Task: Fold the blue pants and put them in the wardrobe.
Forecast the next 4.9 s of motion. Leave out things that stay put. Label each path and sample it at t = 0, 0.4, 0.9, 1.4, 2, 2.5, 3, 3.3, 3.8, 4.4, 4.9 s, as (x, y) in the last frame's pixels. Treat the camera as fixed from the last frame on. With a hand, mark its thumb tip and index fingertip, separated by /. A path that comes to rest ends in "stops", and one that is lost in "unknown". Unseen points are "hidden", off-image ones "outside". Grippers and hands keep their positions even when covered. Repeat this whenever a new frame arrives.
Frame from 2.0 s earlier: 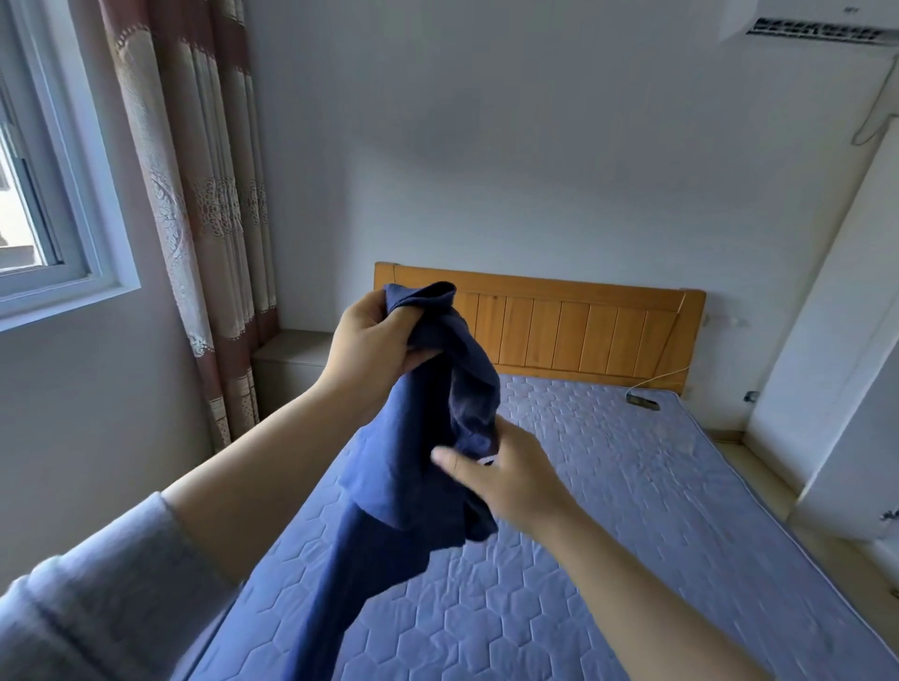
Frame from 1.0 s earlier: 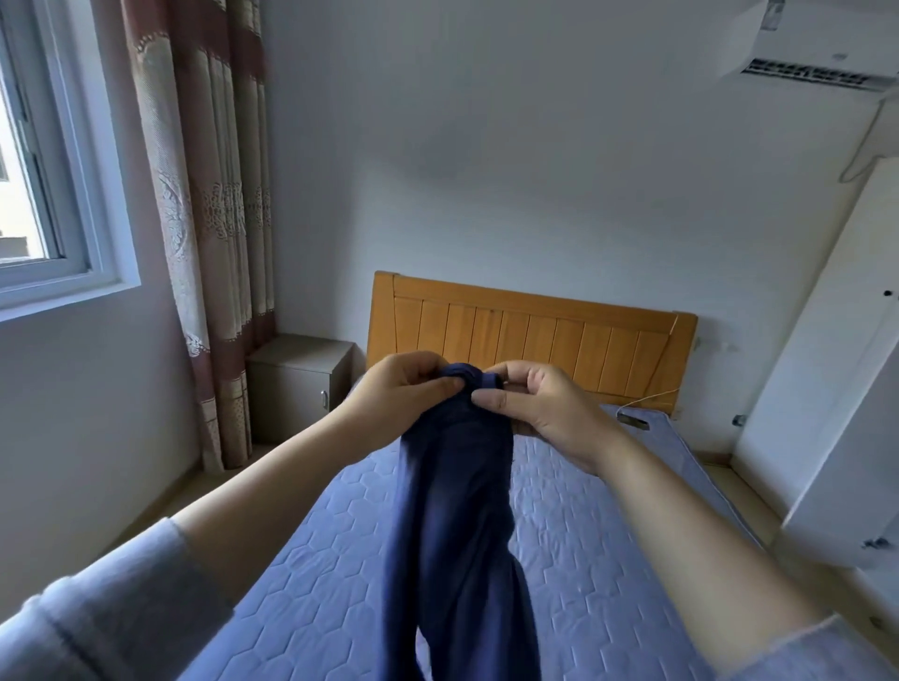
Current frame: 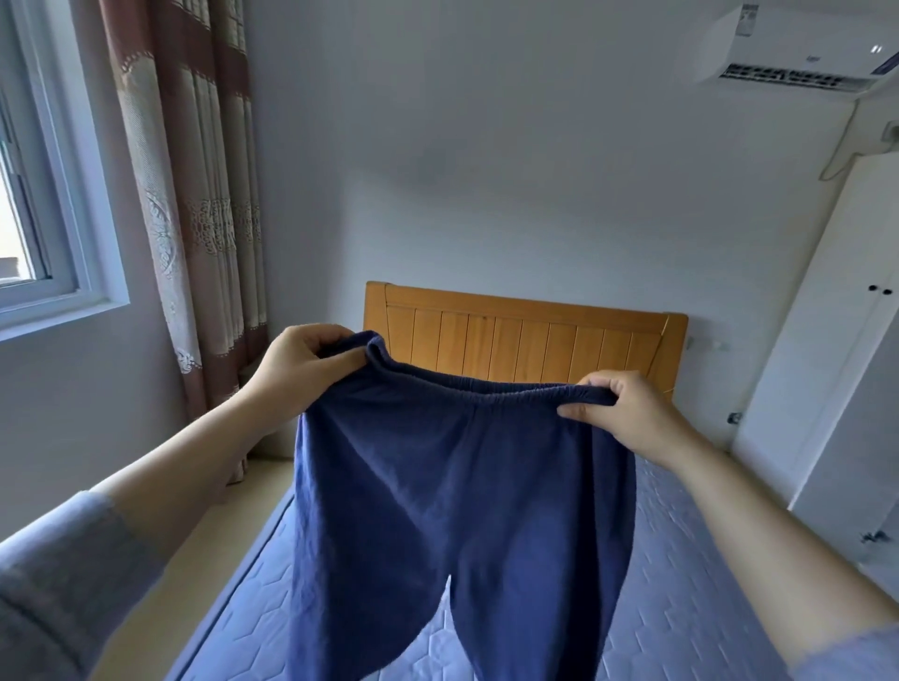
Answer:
blue pants: (461, 517) (466, 527) (459, 511) (441, 503) (460, 518) (444, 518) (406, 529) (396, 529) (383, 514) (357, 513) (376, 520)
left hand: (371, 348)/(368, 357) (375, 344)/(374, 353) (381, 344)/(382, 354) (371, 331)/(362, 356) (423, 372)/(439, 387) (409, 382)/(429, 385) (405, 379)/(405, 394) (425, 397)/(397, 403) (406, 355)/(406, 361) (348, 357)/(342, 363) (375, 412)/(374, 345)
right hand: (554, 408)/(574, 414) (562, 373)/(569, 386) (575, 381)/(566, 387) (520, 377)/(514, 366) (448, 382)/(448, 384) (434, 371)/(438, 380) (463, 414)/(461, 416) (457, 395)/(458, 387) (451, 383)/(425, 396) (409, 416)/(399, 394) (397, 367)/(391, 359)

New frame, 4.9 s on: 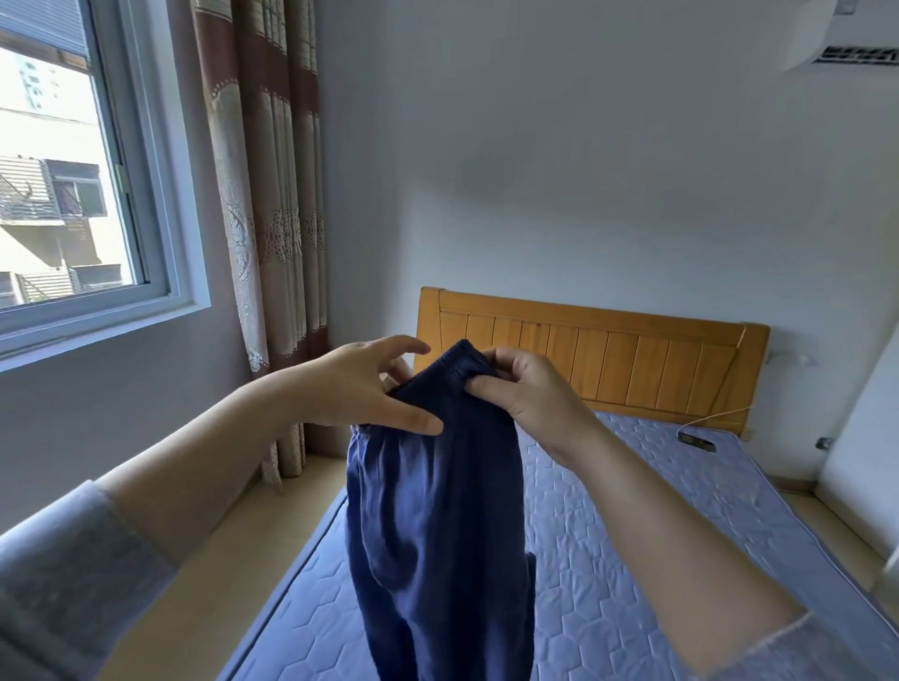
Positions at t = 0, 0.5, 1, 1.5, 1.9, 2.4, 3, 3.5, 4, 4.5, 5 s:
blue pants: (442, 534) (441, 564) (402, 517) (398, 491) (395, 528) (474, 589) outside outside outside outside outside
left hand: (444, 424)/(441, 354) (487, 402)/(465, 422) (455, 382)/(440, 374) (421, 323)/(404, 317) (422, 337)/(405, 329) (399, 422)/(388, 417) (654, 566)/(632, 562) (490, 626)/(488, 615) outside outside outside
right hand: (465, 378)/(458, 369) (494, 430)/(491, 415) (472, 535)/(466, 547) (475, 519)/(472, 554) (479, 557)/(477, 547) (614, 590)/(607, 562) outside outside outside outside outside

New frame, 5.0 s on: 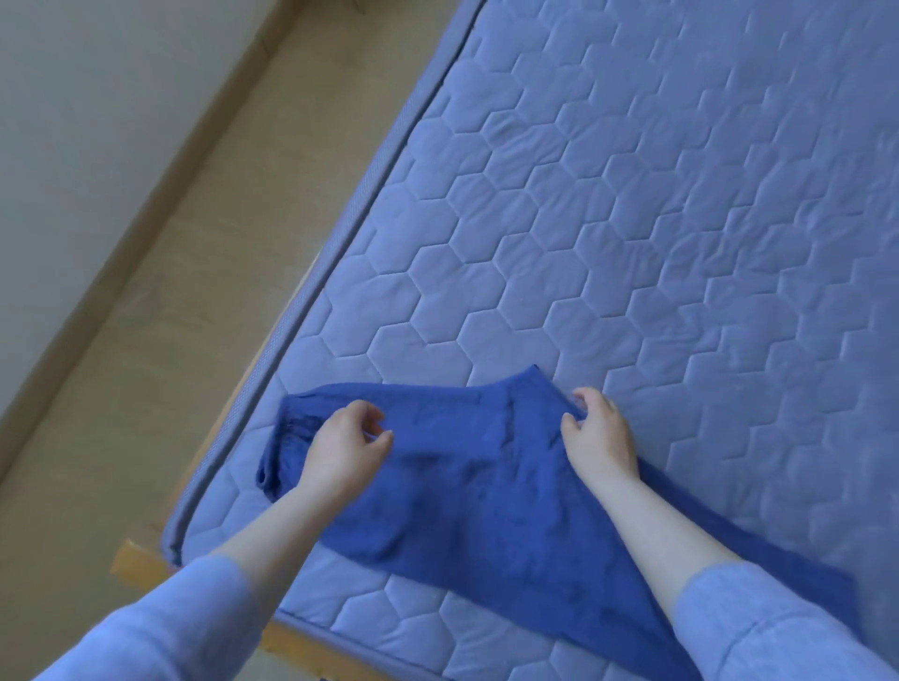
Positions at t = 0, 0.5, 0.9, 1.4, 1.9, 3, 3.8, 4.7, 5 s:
blue pants: (527, 513) (527, 513) (527, 513) (550, 527) (549, 521) (610, 533) (582, 485) (617, 542) (605, 544)
left hand: (383, 430)/(382, 418) (601, 471)/(605, 473) (670, 482)/(671, 473) (678, 469)/(674, 471) (693, 456)/(689, 447) (834, 512)/(830, 503) (810, 546)/(803, 530) (844, 496)/(855, 502) (825, 511)/(829, 501)
right hand: (571, 415)/(575, 394) (770, 552)/(759, 536) (819, 593)/(817, 568) (858, 577)/(864, 588) (841, 557)/(835, 566) (854, 647)/(860, 630) (825, 680)/outside (853, 642)/outside (841, 638)/(860, 674)

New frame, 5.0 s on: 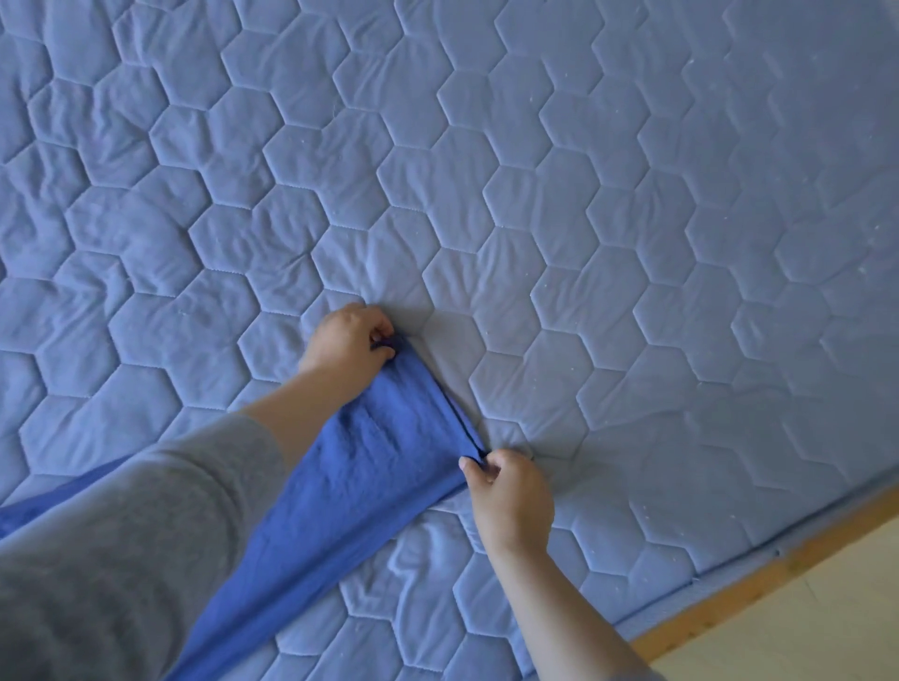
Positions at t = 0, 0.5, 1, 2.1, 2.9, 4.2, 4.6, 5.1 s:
blue pants: (274, 548) (259, 549) (130, 575) (130, 575) (89, 593) (251, 517) (272, 508) (253, 505)
left hand: (384, 348)/(385, 334) (372, 321)/(373, 320) (315, 381)/(317, 377) outside outside (196, 618)/(191, 605) (260, 561)/(257, 542) (267, 492)/(276, 482)
right hand: (467, 453)/(486, 480) (465, 461)/(479, 477) (452, 473)/(453, 445) outside outside (190, 491)/(191, 483) (225, 444)/(230, 422) (407, 434)/(401, 420)

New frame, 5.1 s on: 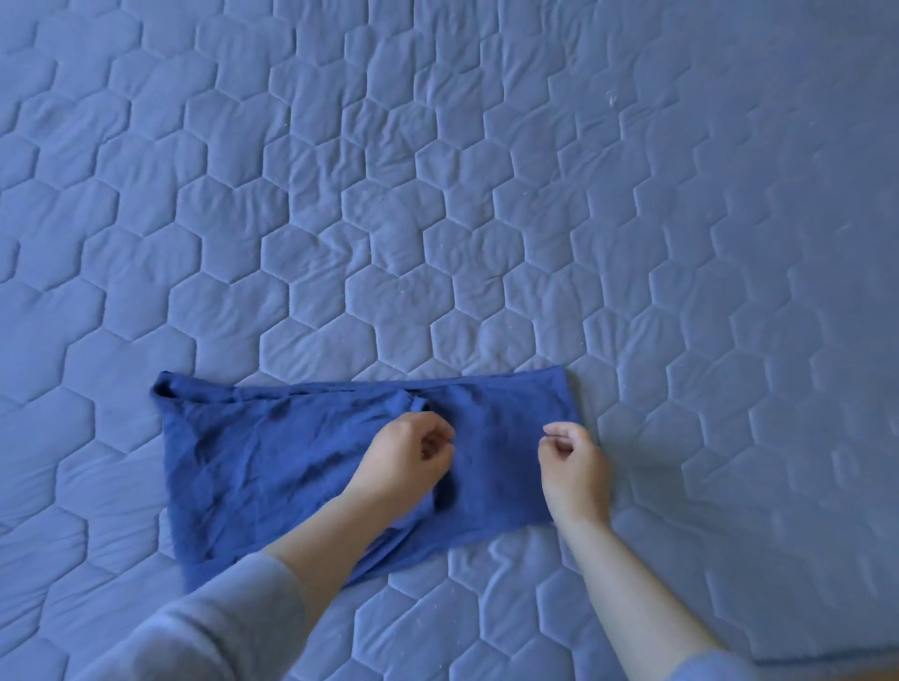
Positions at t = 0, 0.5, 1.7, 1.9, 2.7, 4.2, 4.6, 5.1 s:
blue pants: (351, 468) (351, 468) (330, 471) (356, 465) (359, 472) (381, 474) (387, 467) (399, 461)
left hand: (444, 446)/(452, 441) (554, 396)/(539, 352) (270, 388)/(294, 392) (233, 426)/(252, 434) (319, 452)/(291, 452) (396, 436)/(397, 400) (402, 404)/(379, 373) (251, 424)/(233, 392)
right hand: (551, 443)/(545, 430) (581, 489)/(595, 480) (328, 557)/(352, 580) (289, 559)/(291, 558) (265, 545)/(322, 509) (405, 505)/(422, 516) (369, 525)/(380, 540) (268, 544)/(275, 548)

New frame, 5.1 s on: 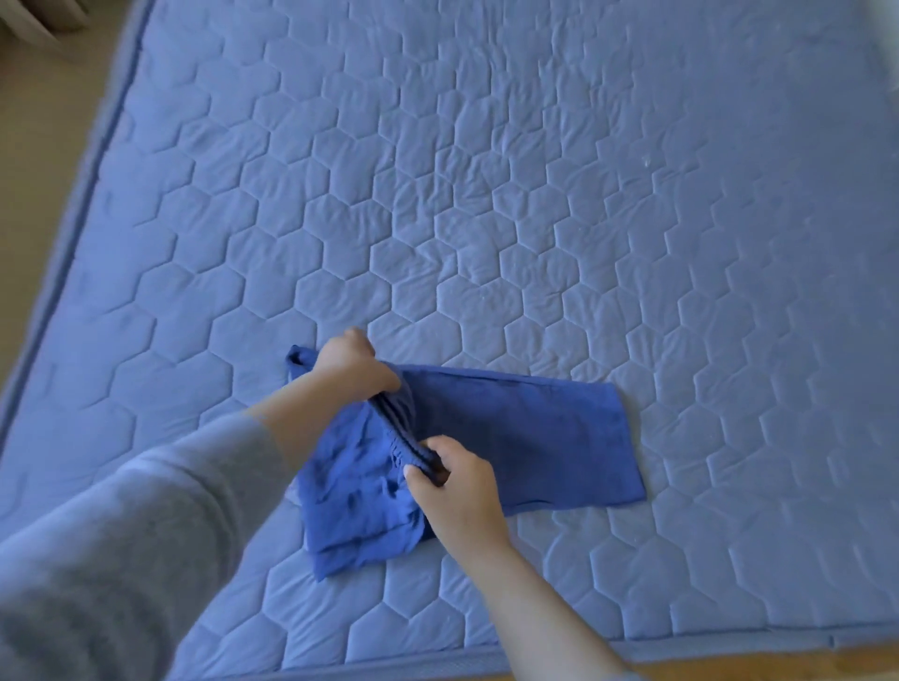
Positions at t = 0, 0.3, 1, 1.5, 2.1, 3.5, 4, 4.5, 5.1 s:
blue pants: (449, 449) (392, 456) (317, 469) (411, 454) (431, 454) (476, 443) (391, 462) (347, 456) (352, 458)
left hand: (387, 381)/(367, 358) (200, 361)/(182, 330) (126, 387)/(120, 372) (333, 387)/(327, 389) (414, 403)/(416, 398) (586, 374)/(600, 369) (401, 364)/(416, 361) (248, 415)/(260, 417) (299, 457)/(242, 457)
right hand: (413, 467)/(417, 471) (218, 477)/(225, 492) (140, 498)/(137, 510) (348, 486)/(353, 495) (441, 477)/(441, 488) (617, 463)/(635, 479) (445, 469)/(460, 493) (286, 520)/(285, 515) (422, 465)/(448, 441)

